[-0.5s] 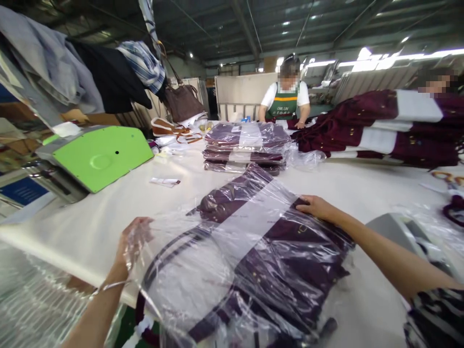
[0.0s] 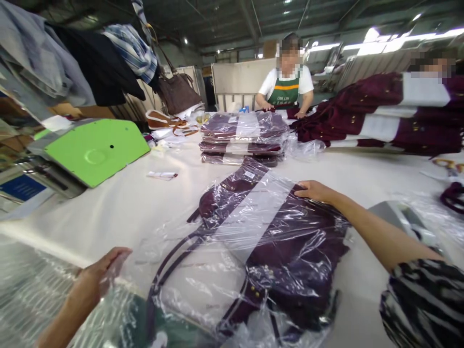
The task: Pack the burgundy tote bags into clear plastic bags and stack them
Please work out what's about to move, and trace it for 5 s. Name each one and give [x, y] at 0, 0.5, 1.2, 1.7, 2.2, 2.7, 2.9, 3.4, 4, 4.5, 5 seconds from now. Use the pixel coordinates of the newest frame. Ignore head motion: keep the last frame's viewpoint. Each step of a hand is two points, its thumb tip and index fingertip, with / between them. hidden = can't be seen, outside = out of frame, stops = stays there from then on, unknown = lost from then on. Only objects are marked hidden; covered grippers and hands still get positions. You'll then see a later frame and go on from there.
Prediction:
burgundy tote in clear plastic bag: [257, 232] [251, 232] [263, 243] [262, 244] [263, 243] [263, 245] [265, 243] [263, 237] [263, 237] [276, 270] [265, 240]
left hand: [124, 256]/[127, 249] [132, 318]/[126, 320] [246, 332]/[257, 307] outside/[276, 316] [292, 321]/[293, 291] [270, 308]/[270, 301] [268, 295]/[267, 291] [256, 261]/[263, 255] unknown
right hand: [294, 193]/[294, 194] [289, 187]/[286, 178] outside outside outside outside outside [283, 298]/[281, 261] [299, 258]/[289, 251] outside outside

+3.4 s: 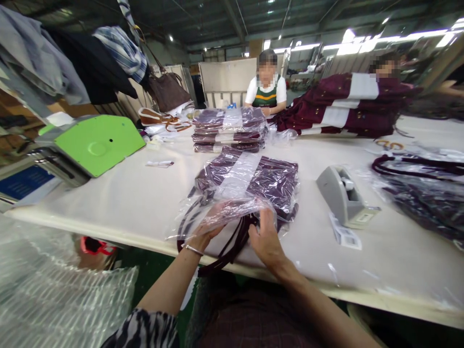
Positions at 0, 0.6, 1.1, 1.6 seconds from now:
right hand: [254, 224]/[252, 202] [260, 193]/[255, 192] [219, 273]/[216, 277] [251, 231]/[239, 227]

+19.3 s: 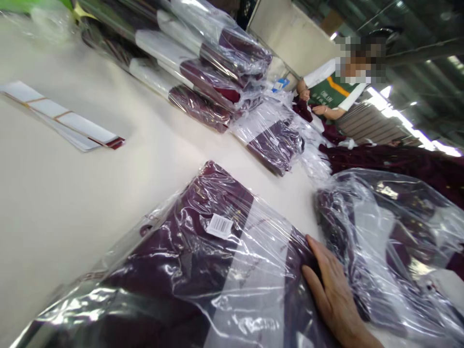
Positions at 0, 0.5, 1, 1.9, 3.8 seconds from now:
burgundy tote in clear plastic bag: [218, 280] [211, 325] outside outside hidden
right hand: [307, 268]/[312, 240] [306, 265]/[311, 236] outside unknown

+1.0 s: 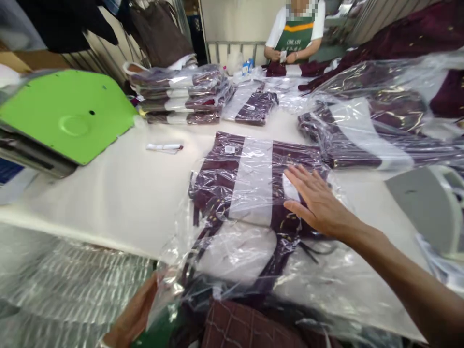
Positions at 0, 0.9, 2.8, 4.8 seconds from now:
burgundy tote in clear plastic bag: [250, 198] [245, 191] [252, 192] [250, 176]
right hand: [283, 199]/[282, 171] [252, 266]/[246, 240] [350, 263]/[331, 234] [274, 169]/[273, 161]

